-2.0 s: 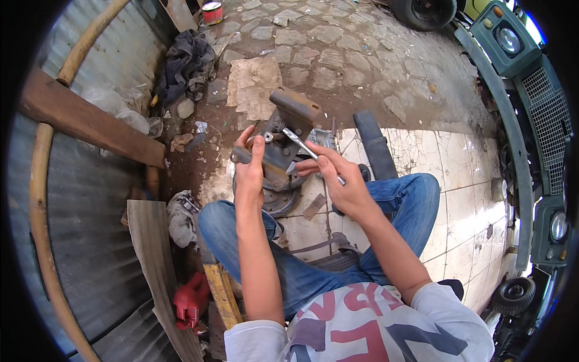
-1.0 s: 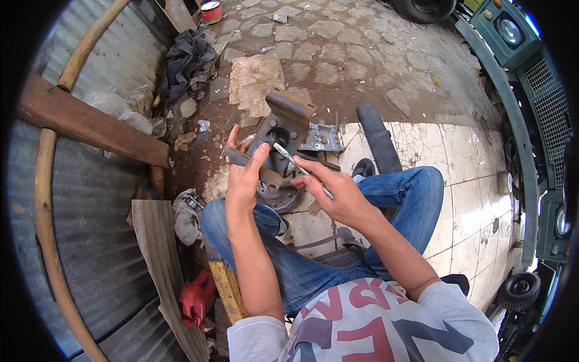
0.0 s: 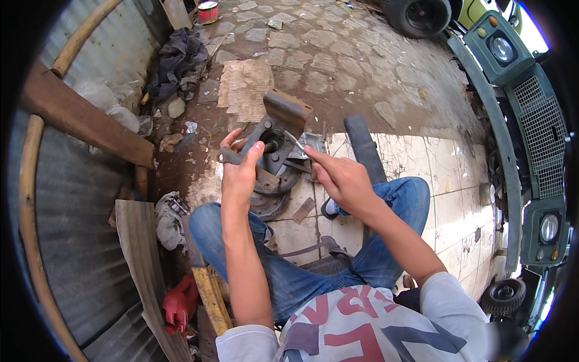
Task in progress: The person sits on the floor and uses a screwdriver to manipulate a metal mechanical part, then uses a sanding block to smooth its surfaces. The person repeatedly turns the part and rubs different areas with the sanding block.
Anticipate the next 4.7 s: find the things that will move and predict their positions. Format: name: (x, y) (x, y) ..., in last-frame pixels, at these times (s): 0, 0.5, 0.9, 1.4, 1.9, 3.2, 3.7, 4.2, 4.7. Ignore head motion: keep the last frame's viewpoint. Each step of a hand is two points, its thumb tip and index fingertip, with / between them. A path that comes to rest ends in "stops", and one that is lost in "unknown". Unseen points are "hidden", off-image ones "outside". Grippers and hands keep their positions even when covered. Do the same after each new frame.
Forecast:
rusty metal bracket with central rod: (271, 146) (271, 143) (255, 140) (258, 140) (267, 140) (275, 145) (281, 149) (277, 146) (284, 149)
silver screwdriver: (304, 149) (311, 152) (311, 158) (320, 169) (325, 175) (314, 180) (316, 185) (311, 188) (329, 196)
left hand: (260, 142)/(239, 130) (259, 142)/(240, 128) (236, 138)/(221, 128) (242, 138)/(226, 132) (253, 142)/(236, 132) (267, 144)/(247, 131) (271, 148)/(254, 132) (264, 148)/(251, 131) (253, 140)/(262, 141)
right hand: (316, 173)/(309, 151) (321, 175)/(316, 153) (321, 172)/(311, 151) (317, 184)/(313, 164) (327, 202)/(319, 173) (333, 195)/(320, 173) (333, 198)/(320, 184) (329, 202)/(318, 188) (337, 202)/(329, 197)

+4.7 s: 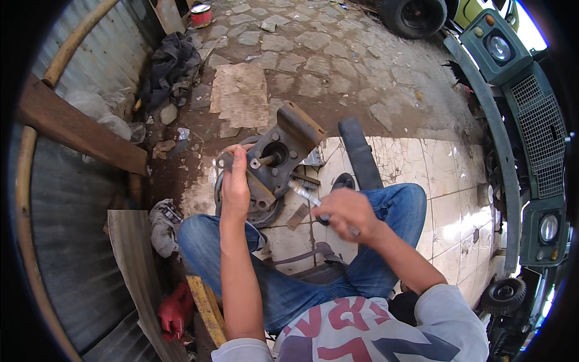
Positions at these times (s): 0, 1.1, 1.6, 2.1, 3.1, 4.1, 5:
silver screwdriver: (320, 206) (320, 191) (317, 172) (320, 186) (305, 168) (325, 183) (320, 172)
left hand: (240, 148)/(250, 149) (261, 152)/(246, 137) (263, 150)/(248, 137) (275, 161)/(251, 138) (262, 152)/(245, 137) (254, 149)/(235, 135) (270, 149)/(250, 133)
right hand: (328, 213)/(320, 207) (316, 207)/(319, 206) (313, 181)/(314, 184) (314, 198)/(315, 198) (304, 178)/(303, 183) (320, 183)/(316, 193) (316, 175)/(314, 184)

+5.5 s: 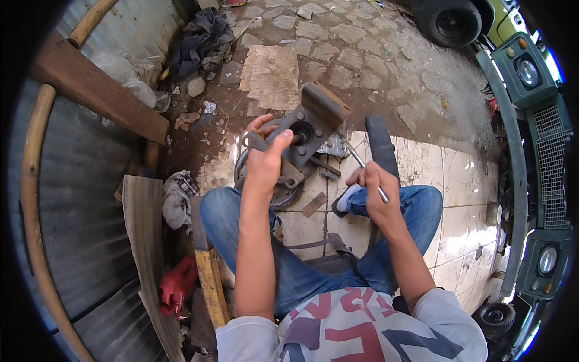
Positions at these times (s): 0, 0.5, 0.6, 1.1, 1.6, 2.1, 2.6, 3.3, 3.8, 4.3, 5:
rusty metal bracket with central rod: (300, 135) (311, 136) (317, 140) (304, 134) (309, 143) (296, 139) (292, 144) (286, 143) (261, 151) (264, 168) (290, 144)
silver screwdriver: (364, 167) (353, 151) (352, 146) (356, 167) (352, 174) (387, 177) (356, 178) (298, 221) stops
left hand: (288, 131)/(269, 117) (305, 133)/(283, 117) (308, 136)/(287, 118) (297, 131)/(277, 114) (298, 140)/(284, 116) (282, 136)/(267, 114) (274, 142)/(260, 117) (263, 134)/(258, 116) (230, 134)/(231, 123) (229, 151)/(227, 135) (272, 146)/(258, 125)
right hand: (369, 167)/(362, 185) (364, 142)/(352, 167) (362, 139)/(351, 165) (357, 161)/(350, 179) (354, 172)/(349, 188) (404, 191)/(384, 206) (356, 172)/(351, 184) (314, 195)/(315, 187) (339, 154)/(340, 151) (336, 138)/(338, 137) (335, 142)/(339, 132)

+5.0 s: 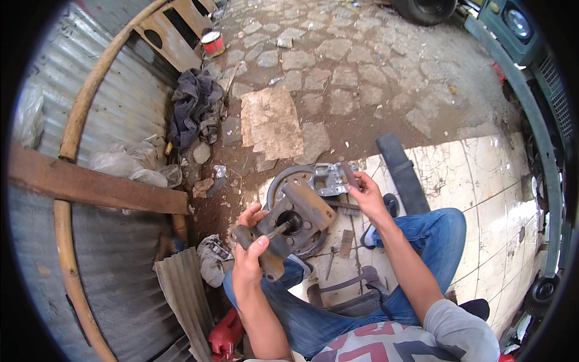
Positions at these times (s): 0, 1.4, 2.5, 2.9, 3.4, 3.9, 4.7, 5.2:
rusty metal bracket with central rod: (289, 224) (308, 223) (300, 226) (301, 223) (300, 219) (300, 218) (302, 222) (301, 225)
narrow brown sanding block: (350, 176) (333, 194) (380, 209) (338, 230) (337, 212) (340, 198) (336, 213) (335, 252)
left hand: (267, 239)/(257, 205) (287, 223)/(278, 207) (276, 226)/(272, 200) (260, 202)/(277, 192) (256, 199)/(272, 185) (262, 190)/(280, 179) (263, 193)/(281, 180) (264, 195)/(282, 181)
right hand: (348, 187)/(350, 174) (352, 214)/(346, 193) (388, 220)/(382, 203) (356, 231)/(341, 219) (354, 224)/(332, 216) (358, 218)/(336, 208) (356, 230)/(332, 225) (355, 238)/(331, 234)

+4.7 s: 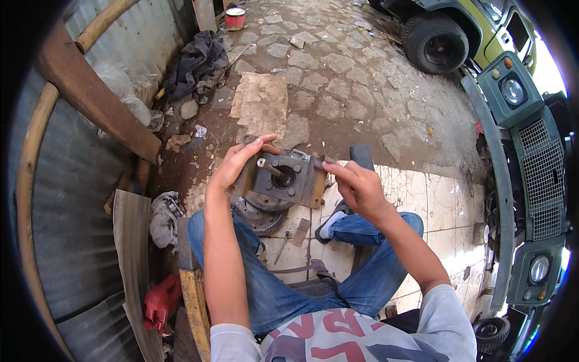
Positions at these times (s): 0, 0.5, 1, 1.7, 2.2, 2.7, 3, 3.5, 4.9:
rusty metal bracket with central rod: (283, 177) (281, 180) (284, 178) (291, 170) (286, 170) (288, 168) (291, 167) (298, 168) (285, 171)
narrow brown sanding block: (324, 165) (316, 201) (311, 206) (331, 155) hidden hidden hidden hidden (330, 153)
left hand: (259, 138)/(273, 137) (259, 140)/(273, 138) (262, 139)/(275, 138) (263, 138)/(269, 135) (251, 135)/(258, 135) (256, 133)/(266, 139) (256, 133)/(269, 140) (291, 154)/(270, 141) (273, 154)/(266, 141)
right hand: (332, 192)/(317, 176) (330, 200)/(314, 184) (332, 206)/(314, 192) (339, 163)/(332, 142) (335, 145)/(325, 134) (335, 142)/(328, 133) (330, 145)/(329, 133) (337, 153)/(339, 138) (339, 178)/(334, 154)

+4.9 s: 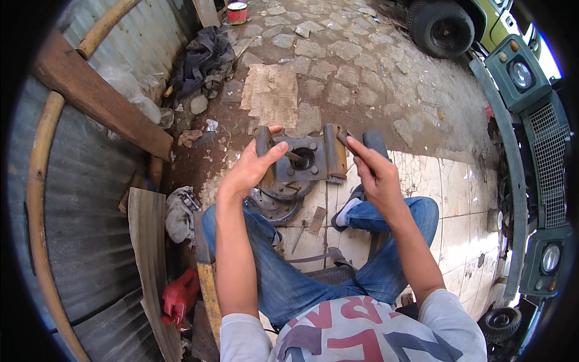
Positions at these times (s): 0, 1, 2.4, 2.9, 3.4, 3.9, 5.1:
rusty metal bracket with central rod: (301, 158) (308, 164) (312, 171) (310, 172) (309, 170) (311, 167) (307, 162)
narrow brown sanding block: (346, 138) (347, 171) (349, 170) (345, 189) (348, 189) (347, 178) (339, 179)
left hand: (288, 142)/(280, 129) (285, 135)/(293, 135) (289, 140)/(296, 136) (288, 139)/(296, 136) (288, 135)/(292, 129) (287, 136)/(293, 134) (294, 142)/(279, 133)
right hand: (356, 164)/(350, 139) (363, 183)/(352, 163) (358, 188)/(348, 165) (358, 194)/(348, 173) (360, 194)/(348, 178) (357, 194)/(347, 173) (357, 188)/(344, 168)

